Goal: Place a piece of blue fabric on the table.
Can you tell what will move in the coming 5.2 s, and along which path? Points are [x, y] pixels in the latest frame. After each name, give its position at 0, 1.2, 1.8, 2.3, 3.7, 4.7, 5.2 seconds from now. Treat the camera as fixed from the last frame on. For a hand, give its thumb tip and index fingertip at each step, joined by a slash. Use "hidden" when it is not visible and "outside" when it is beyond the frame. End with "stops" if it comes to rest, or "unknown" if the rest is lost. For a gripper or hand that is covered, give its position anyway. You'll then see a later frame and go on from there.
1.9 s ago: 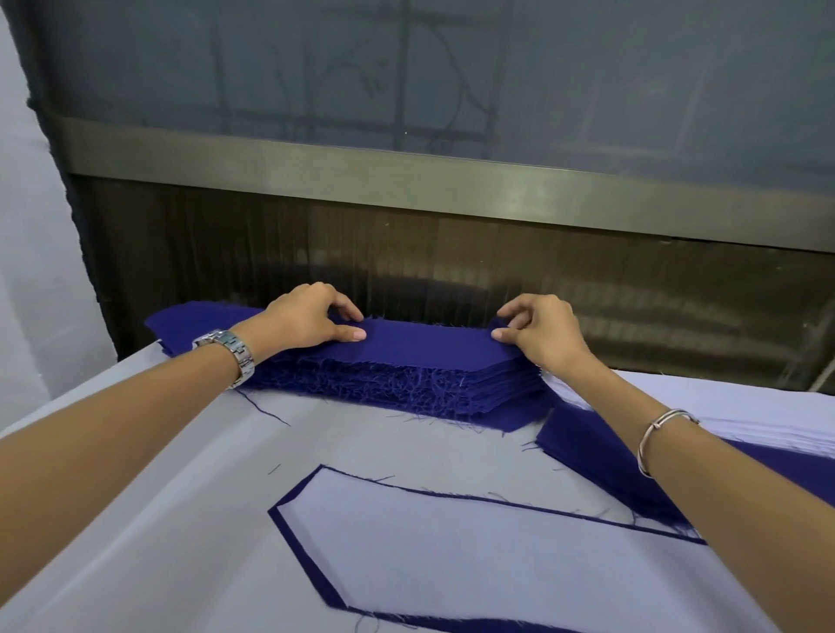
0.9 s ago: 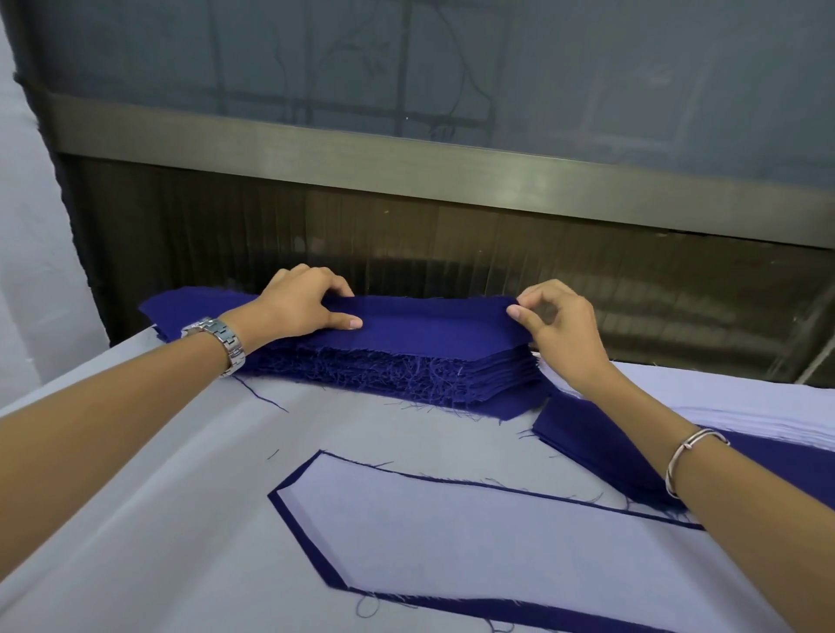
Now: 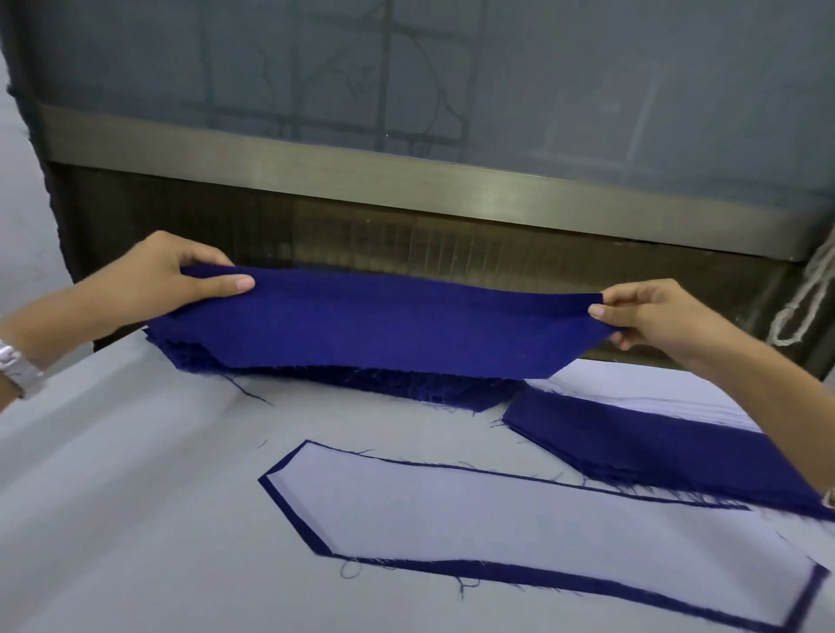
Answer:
blue fabric piece: [385, 322] [525, 529] [525, 532] [525, 531] [533, 542] [706, 428] [703, 449]
left hand: [242, 280]/[247, 283] [332, 461]/[267, 471] [321, 464]/[261, 469] [318, 471]/[322, 415] [325, 482]/[318, 461] [553, 378]/[542, 387] [538, 402]/[524, 412]
right hand: [587, 311]/[583, 320] [710, 513]/[700, 517] [757, 535]/[760, 519] [753, 526]/[758, 523] [763, 575]/[714, 533] outside outside

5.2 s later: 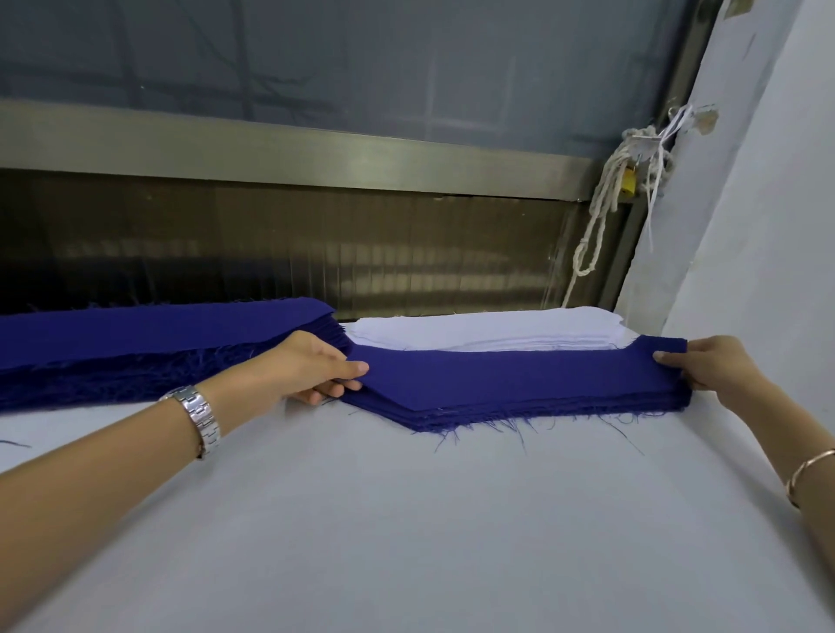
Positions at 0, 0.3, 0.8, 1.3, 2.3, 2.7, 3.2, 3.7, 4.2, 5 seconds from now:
blue fabric piece: [519, 377] [518, 378] [521, 383] [499, 380] stops
blue fabric piece: [124, 329] [124, 329] [124, 329] [124, 329] [130, 338] [129, 339] [125, 339] [125, 337] [121, 325] [272, 385]
left hand: [370, 368]/[360, 381] [367, 366]/[357, 380] [367, 382]/[352, 398] [289, 337]/[266, 354] [128, 318]/[129, 306] [129, 321]/[133, 307] [129, 320]/[133, 306] [128, 318]/[134, 302] [77, 316]/[78, 301] [34, 363]/[65, 368]
right hand: [656, 363]/[670, 370] [656, 362]/[679, 373] [665, 366]/[695, 377] [591, 325]/[589, 325] [307, 299]/[310, 281] [311, 296]/[314, 280] [315, 290]/[316, 281] [313, 284]/[311, 281] [308, 272]/[305, 273] [474, 324]/[479, 324]

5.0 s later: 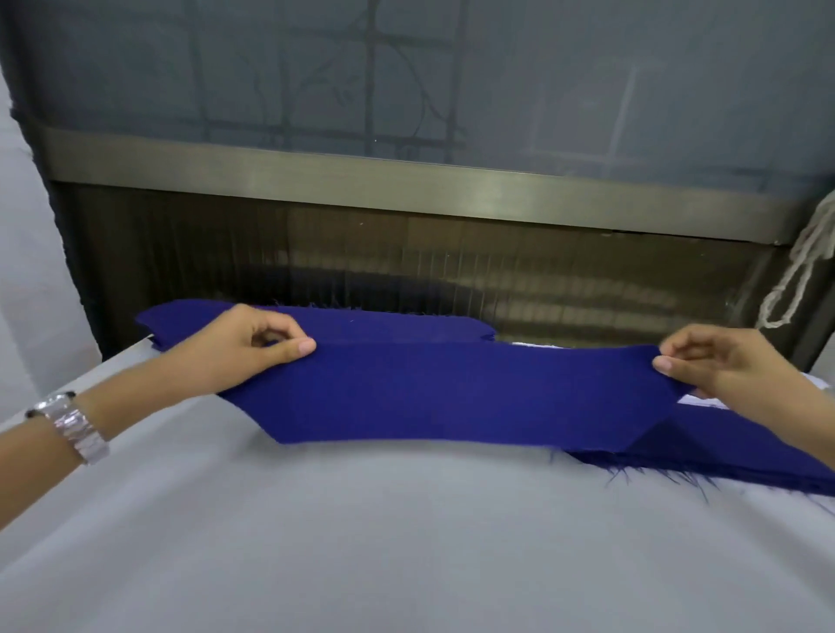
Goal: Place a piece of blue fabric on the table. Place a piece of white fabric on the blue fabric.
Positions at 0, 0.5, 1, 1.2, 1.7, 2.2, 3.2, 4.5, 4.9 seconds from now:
blue fabric piece: [450, 392] [512, 505] [521, 521] [519, 522] [506, 536] stops
left hand: [307, 345]/[318, 352] [339, 437]/[325, 443] [309, 456]/[292, 444] [308, 459]/[282, 448] [358, 409]/[343, 407] [541, 346]/[533, 338] [535, 353]/[527, 352] stops
right hand: [652, 365]/[659, 366] [711, 496]/[711, 488] [740, 513]/[758, 505] [739, 511]/[753, 505] [726, 451]/[761, 448] [784, 373]/[781, 383] [793, 377]/[798, 393] [794, 354]/[812, 361] [813, 347]/[817, 375]

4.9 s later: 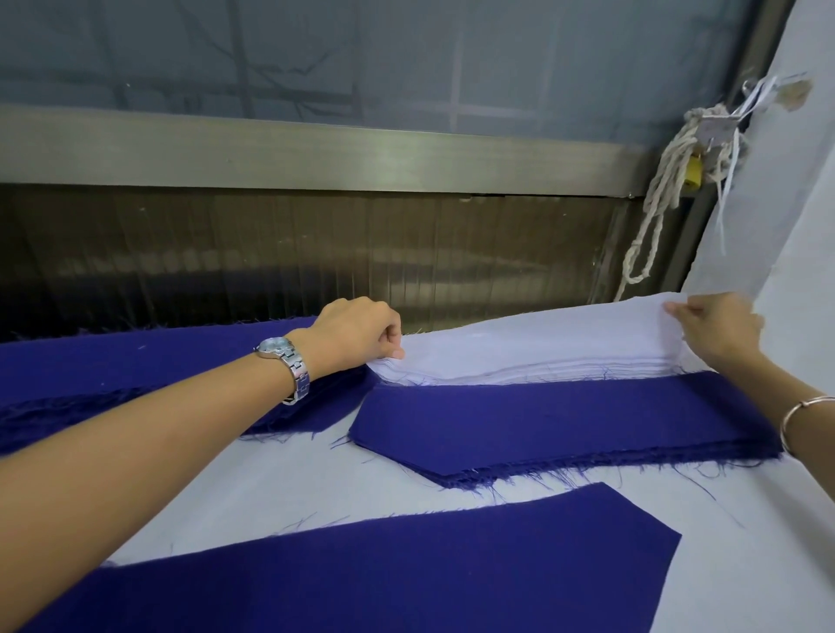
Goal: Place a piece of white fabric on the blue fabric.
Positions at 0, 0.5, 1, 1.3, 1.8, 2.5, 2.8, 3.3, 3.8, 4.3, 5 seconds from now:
white fabric piece: [535, 339] [535, 346] [543, 311] [523, 307] [400, 459] [362, 577] [362, 576] [364, 573] [385, 577] stops
left hand: [405, 348]/[395, 344] [402, 350]/[418, 319] [398, 296]/[391, 303] [329, 283]/[326, 306] [71, 484]/[72, 508] outside outside outside [135, 435]/[132, 430] [388, 324]/[397, 320] [408, 338]/[404, 340]
right hand: [671, 298]/[676, 326] [678, 312]/[681, 312] [707, 282]/[710, 282] [720, 263]/[713, 267] [648, 410]/[660, 419] [621, 516]/[640, 509] [616, 515]/[640, 507] [624, 515]/[657, 507] [627, 422]/[674, 444] [677, 320]/[672, 336] [663, 322]/[667, 332]

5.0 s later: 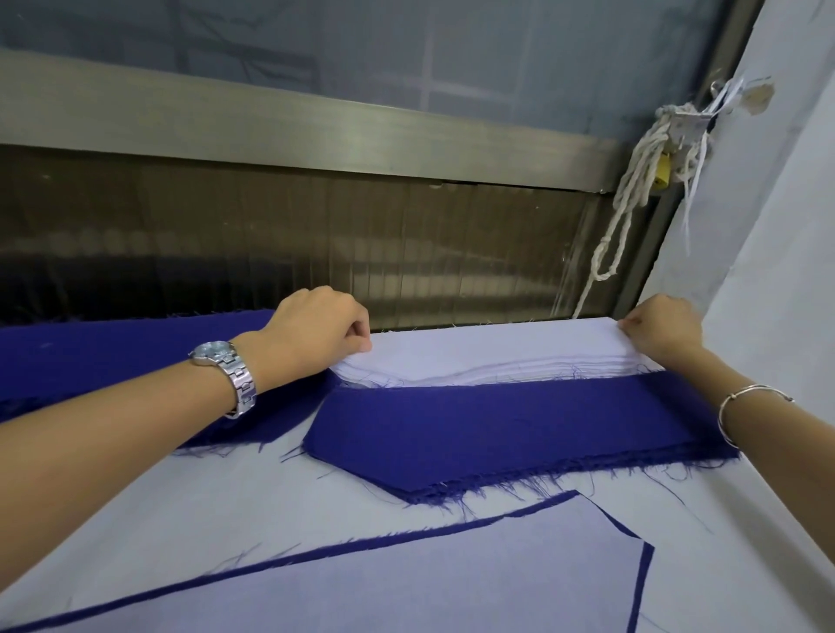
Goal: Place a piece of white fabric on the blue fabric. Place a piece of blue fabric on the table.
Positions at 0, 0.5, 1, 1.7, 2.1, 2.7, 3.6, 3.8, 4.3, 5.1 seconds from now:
white fabric piece: [489, 346] [492, 345] [507, 340] [445, 336] [303, 532] outside [302, 632] [301, 631] outside outside
left hand: [371, 335]/[368, 337] [371, 338]/[366, 334] [370, 339]/[368, 328] [211, 299]/[200, 323] outside outside outside outside outside [115, 346]/[112, 331]
right hand: [628, 320]/[631, 330] [627, 324]/[627, 308] [646, 317]/[651, 333] [647, 313]/[642, 323] [594, 427]/[618, 434] [586, 507]/[609, 504] [595, 501]/[614, 472] [598, 497]/[617, 473] [395, 366]/[381, 375] [249, 313]/[258, 322]

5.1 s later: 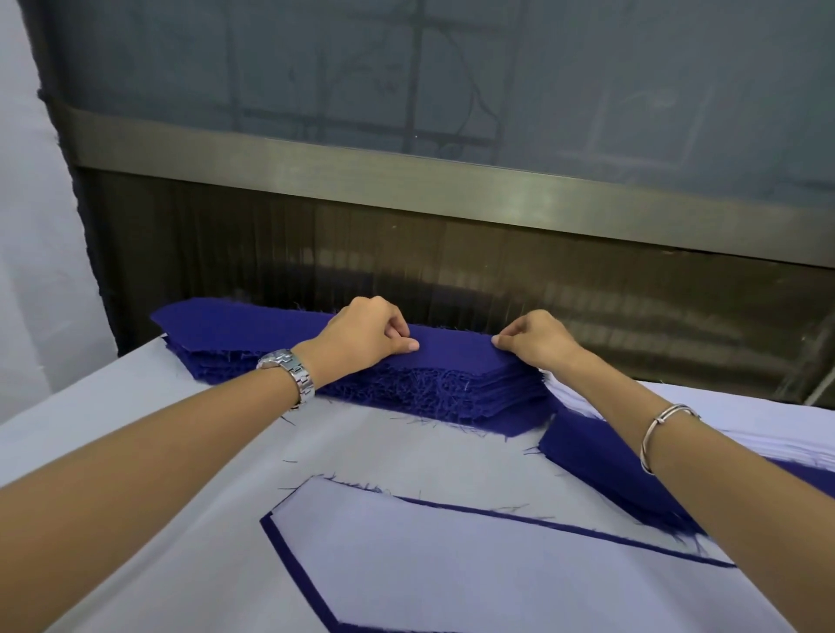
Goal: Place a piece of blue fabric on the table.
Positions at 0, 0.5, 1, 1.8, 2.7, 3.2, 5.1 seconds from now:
blue fabric piece: [342, 334] [340, 335] [341, 335] [343, 337] [336, 337] [336, 332] [603, 628]
left hand: [414, 341]/[408, 331] [415, 343]/[408, 333] [413, 343]/[408, 332] [415, 343]/[411, 307] [409, 335]/[416, 304] [361, 320]/[364, 311] [331, 486]/[291, 520]
right hand: [491, 335]/[492, 343] [495, 340]/[493, 333] [500, 333]/[498, 321] [504, 315]/[508, 321] [501, 343]/[506, 342] [512, 334]/[516, 335] [803, 576]/[769, 570]

